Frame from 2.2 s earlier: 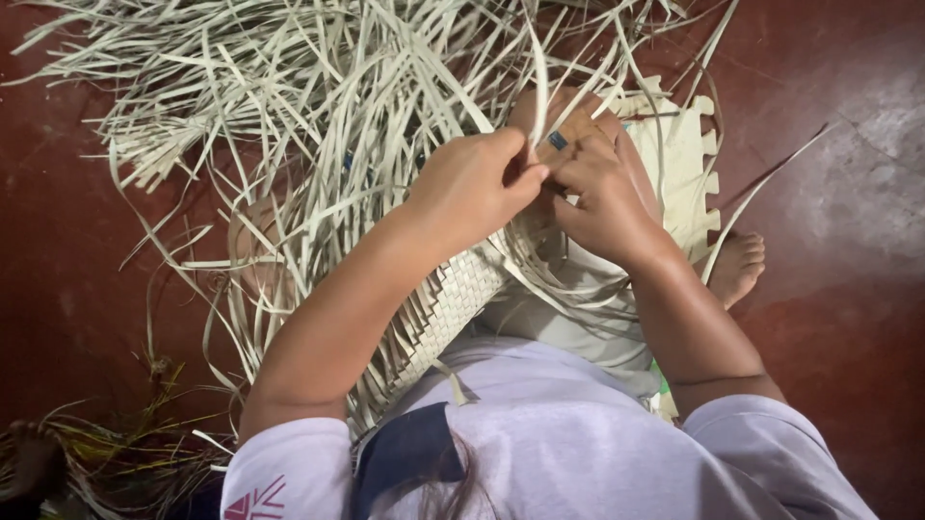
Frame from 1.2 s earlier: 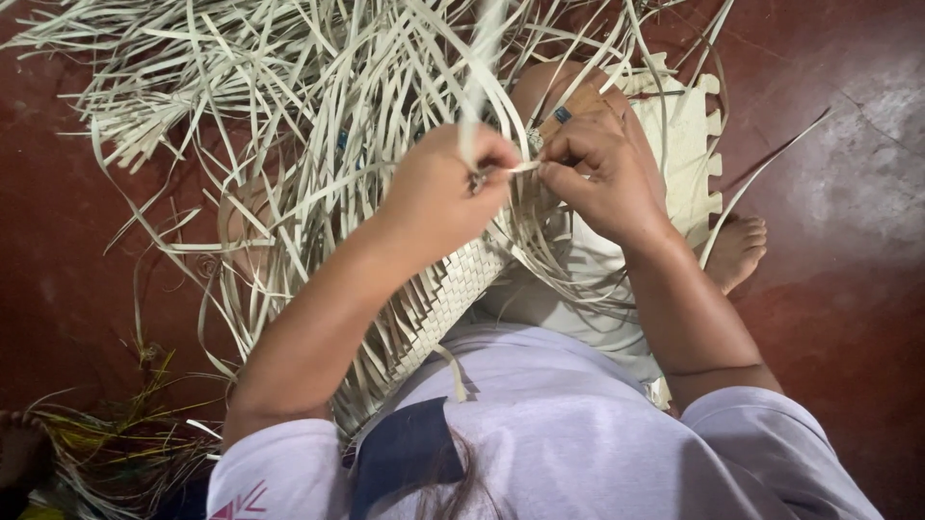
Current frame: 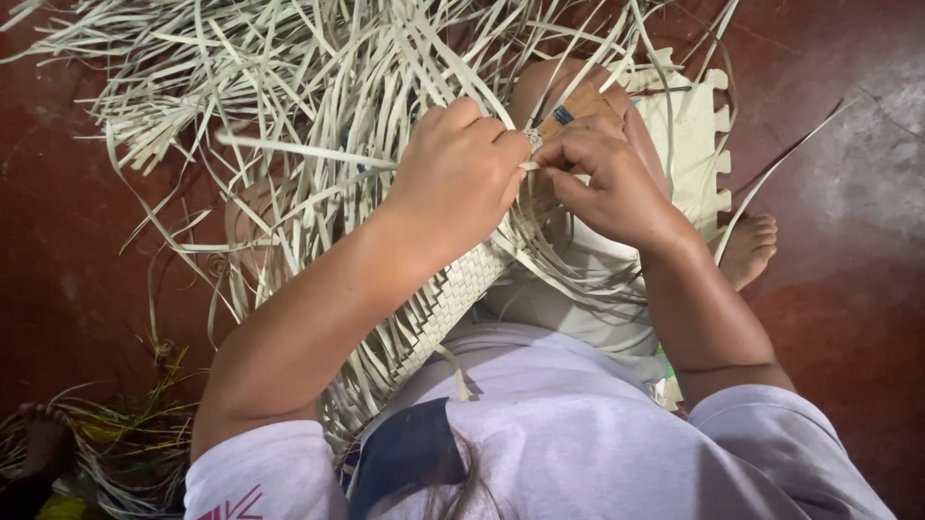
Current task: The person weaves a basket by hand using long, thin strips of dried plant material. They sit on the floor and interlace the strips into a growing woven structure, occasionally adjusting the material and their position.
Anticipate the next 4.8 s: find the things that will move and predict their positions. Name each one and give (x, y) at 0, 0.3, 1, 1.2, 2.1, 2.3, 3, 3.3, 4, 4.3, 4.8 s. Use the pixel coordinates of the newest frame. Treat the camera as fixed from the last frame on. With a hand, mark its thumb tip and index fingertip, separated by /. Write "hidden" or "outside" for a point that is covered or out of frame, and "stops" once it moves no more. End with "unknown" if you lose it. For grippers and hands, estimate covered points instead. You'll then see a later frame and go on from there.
long pale dried leaf strip: (361, 159) (363, 176) (359, 213) (360, 210) (366, 162) (371, 151) (366, 186) (368, 171) (370, 162) hidden hidden
left hand: (520, 175)/(515, 160) (525, 173)/(521, 166) (521, 176)/(528, 167) (517, 187)/(529, 164) (525, 157)/(520, 174) (523, 156)/(519, 172) (523, 158)/(523, 155) (526, 160)/(523, 157) (522, 172)/(521, 178) (512, 194)/(514, 182) (528, 171)/(517, 156)

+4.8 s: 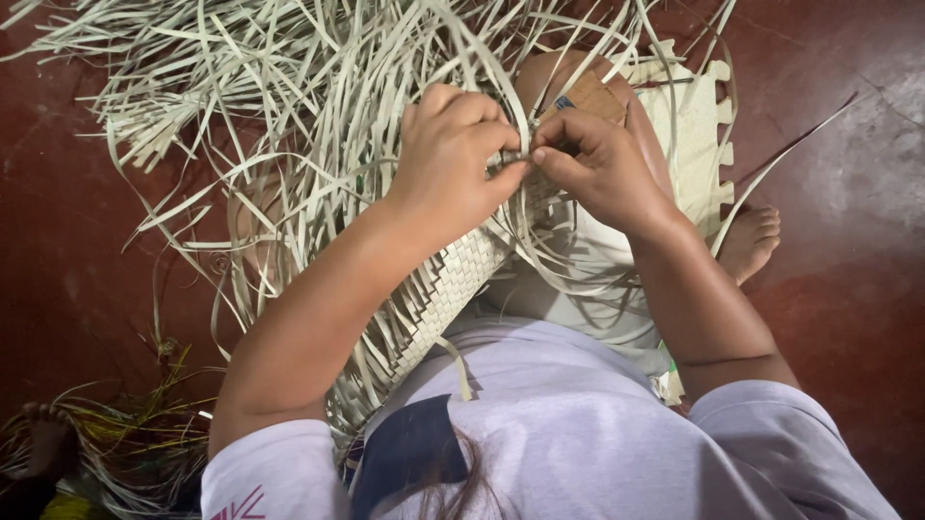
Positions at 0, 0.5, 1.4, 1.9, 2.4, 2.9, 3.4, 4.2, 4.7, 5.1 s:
left hand: (528, 164)/(516, 149) (533, 155)/(510, 171) (528, 157)/(505, 177) (539, 170)/(508, 180) (511, 168)/(506, 123) (484, 206)/(468, 205) (475, 204)/(459, 210) (466, 201)/(452, 209) (475, 192)/(478, 202) (470, 191)/(459, 188)
right hand: (533, 153)/(536, 157) (540, 156)/(542, 163) (542, 188)/(546, 184) (554, 65)/(551, 66) (598, 71)/(588, 77) (516, 164)/(572, 158) (510, 165)/(556, 163) (528, 164)/(563, 169) (523, 168)/(544, 165) (468, 163)/(481, 152)

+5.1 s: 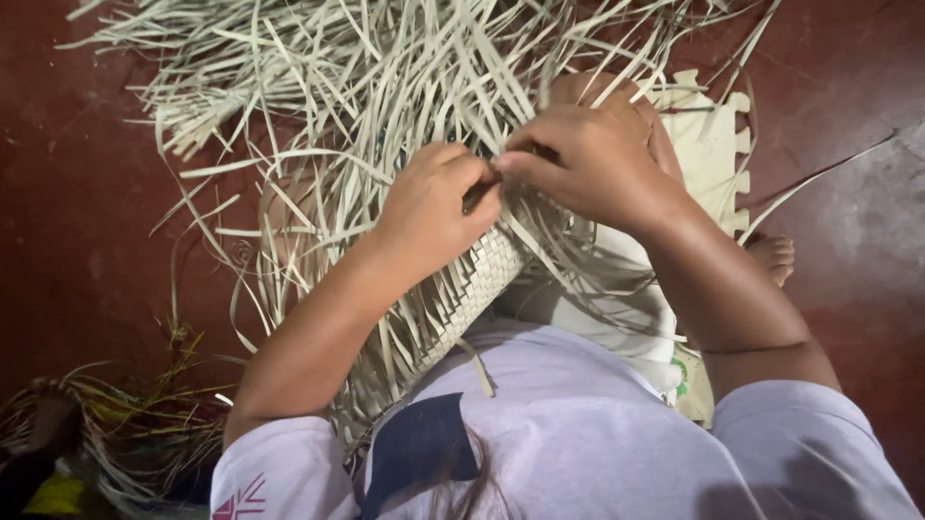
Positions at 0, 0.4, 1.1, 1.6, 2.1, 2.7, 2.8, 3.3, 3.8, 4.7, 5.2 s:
left hand: (499, 193)/(488, 189) (507, 199)/(508, 202) (516, 191)/(510, 205) (519, 198)/(522, 206) (523, 187)/(527, 189) (530, 181)/(520, 187) (530, 183)/(521, 185) (522, 178)/(516, 194) (534, 180)/(526, 191) (537, 179)/(518, 197) (541, 186)/(534, 200)
right hand: (500, 165)/(513, 156) (511, 245)/(537, 238) (603, 230)/(600, 230) (535, 229)/(545, 219) (536, 224)/(552, 220) (592, 76)/(584, 90) (588, 92)/(577, 98) (530, 148)/(540, 151) (538, 206)/(546, 192) (541, 224)/(590, 236) (604, 72)/(609, 91)

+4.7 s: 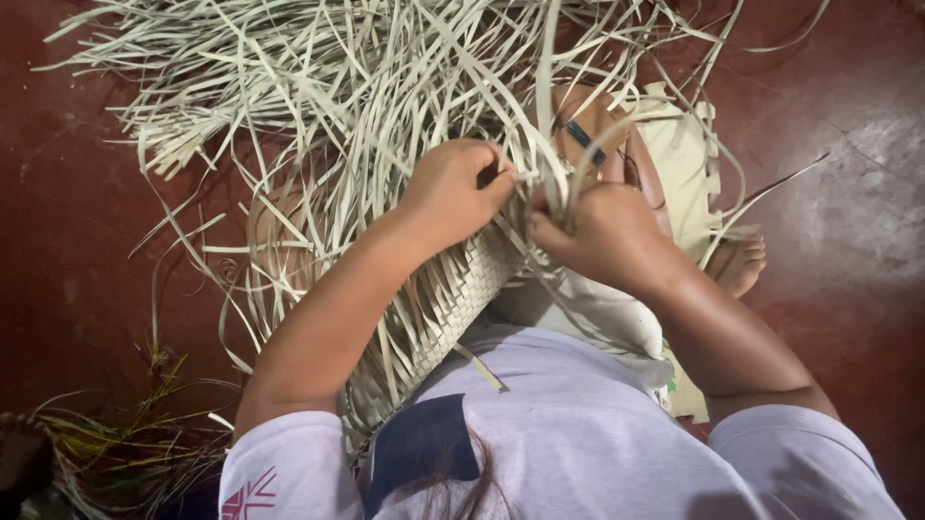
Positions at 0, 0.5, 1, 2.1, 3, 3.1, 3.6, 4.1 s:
left hand: (515, 188)/(498, 206) (519, 194)/(513, 208) (512, 190)/(504, 198) (514, 188)/(508, 164) (524, 176)/(523, 197) (530, 176)/(528, 188) (539, 176)/(528, 195) (535, 182)/(535, 186)
right hand: (521, 231)/(568, 240) (572, 87)/(577, 104) (526, 146)/(538, 162) (529, 222)/(533, 213) (605, 181)/(624, 148) (564, 199)/(583, 211) (575, 182)/(593, 196) (574, 92)/(606, 127)

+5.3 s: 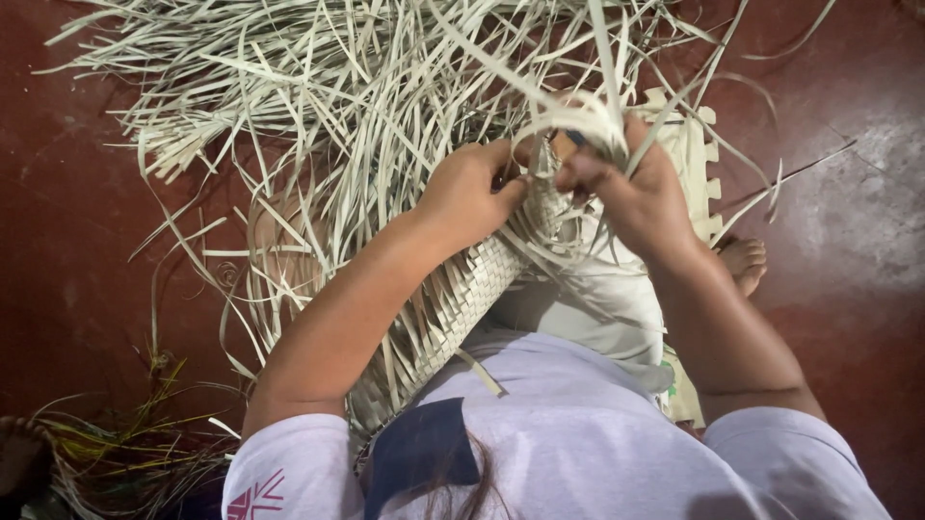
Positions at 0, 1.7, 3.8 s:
left hand: (526, 185)/(533, 175) (545, 186)/(544, 187) (553, 200)/(536, 143)

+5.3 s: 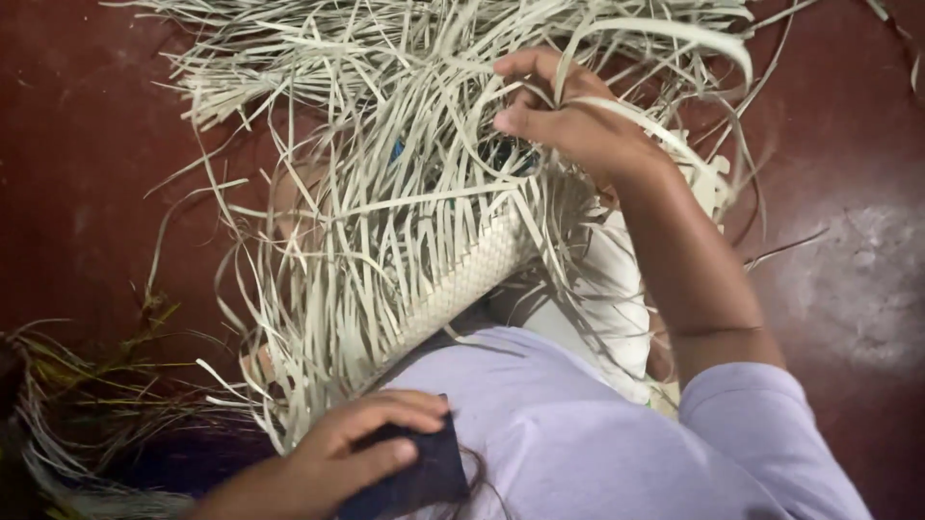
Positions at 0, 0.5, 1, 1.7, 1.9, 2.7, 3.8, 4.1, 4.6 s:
partly woven straw basket: (462, 267) (452, 259) (475, 234) (484, 227) (480, 226) (483, 222) (481, 237) (482, 235) (483, 229)
left hand: (411, 448)/(438, 428) (580, 240)/(597, 196) (567, 248)/(589, 216) (577, 256)/(589, 250) (580, 254)/(586, 246) (565, 259)/(574, 253) (561, 158)/(586, 73) (568, 150)/(593, 69) (580, 147)/(604, 51)

